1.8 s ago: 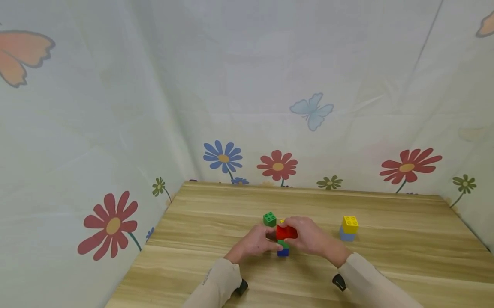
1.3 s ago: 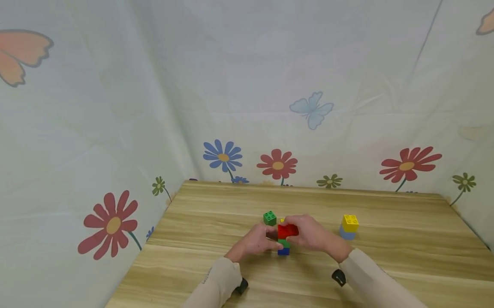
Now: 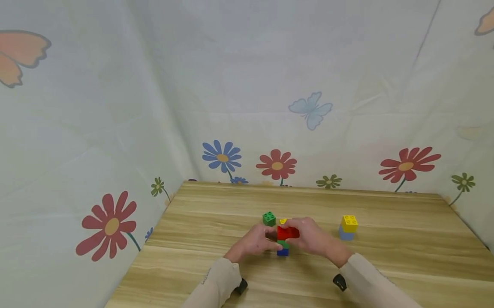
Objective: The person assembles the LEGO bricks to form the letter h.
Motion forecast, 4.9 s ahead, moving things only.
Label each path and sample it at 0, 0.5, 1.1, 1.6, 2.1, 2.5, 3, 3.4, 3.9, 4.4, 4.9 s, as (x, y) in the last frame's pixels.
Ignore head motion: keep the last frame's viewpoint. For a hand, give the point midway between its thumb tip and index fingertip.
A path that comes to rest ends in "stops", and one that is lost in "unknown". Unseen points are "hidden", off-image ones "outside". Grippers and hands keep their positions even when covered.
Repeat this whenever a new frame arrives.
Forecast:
yellow and light blue brick stack: (348, 227) (348, 227) (348, 227) (348, 227) (348, 227) (348, 227) (347, 230) (346, 232) (342, 236) (334, 243) (323, 247)
left hand: (278, 240) (278, 239) (277, 239) (278, 238) (280, 233) (283, 232) (287, 232) stops

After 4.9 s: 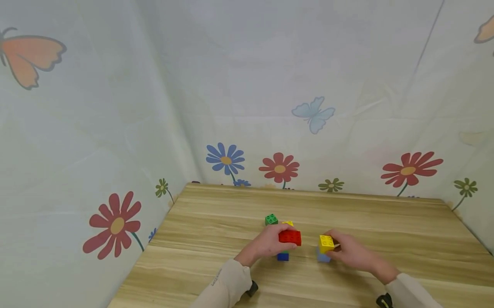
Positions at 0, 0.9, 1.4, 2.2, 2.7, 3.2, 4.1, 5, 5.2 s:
yellow and light blue brick stack: (325, 248) (308, 249) (303, 249) (298, 251) stops
right hand: (315, 243) (298, 244) (294, 242) (289, 243) stops

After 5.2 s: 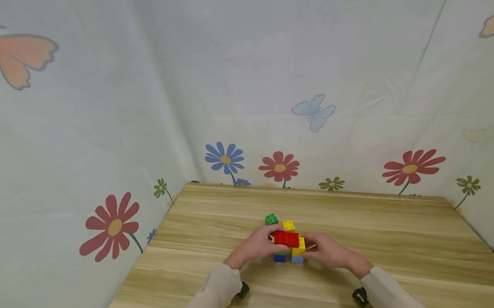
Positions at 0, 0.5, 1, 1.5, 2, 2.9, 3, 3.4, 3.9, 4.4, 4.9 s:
yellow square brick: (288, 226) (288, 226) (288, 226) (288, 226) (291, 227) (298, 222) (298, 222) (292, 223) (285, 228) (279, 232) (277, 232)
right hand: (291, 246) (297, 232) (290, 225) (283, 224) (285, 227) (290, 220) (290, 219) (284, 221) (277, 226) (272, 229) (271, 230)

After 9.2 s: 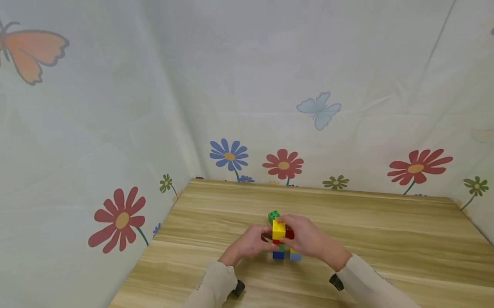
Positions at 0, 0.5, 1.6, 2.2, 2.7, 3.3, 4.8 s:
right hand: (272, 229) (272, 229) (272, 229) (281, 225) (285, 219) (279, 217) (272, 216)

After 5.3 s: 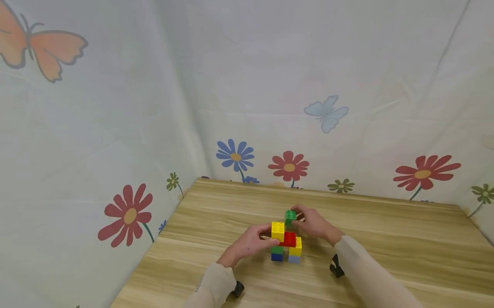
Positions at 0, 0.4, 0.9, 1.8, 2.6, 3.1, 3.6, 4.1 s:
green square brick: (290, 217) (296, 213) (299, 210) (290, 214) (286, 219) stops
right hand: (284, 215) (289, 211) (293, 209) (283, 213) (278, 219) stops

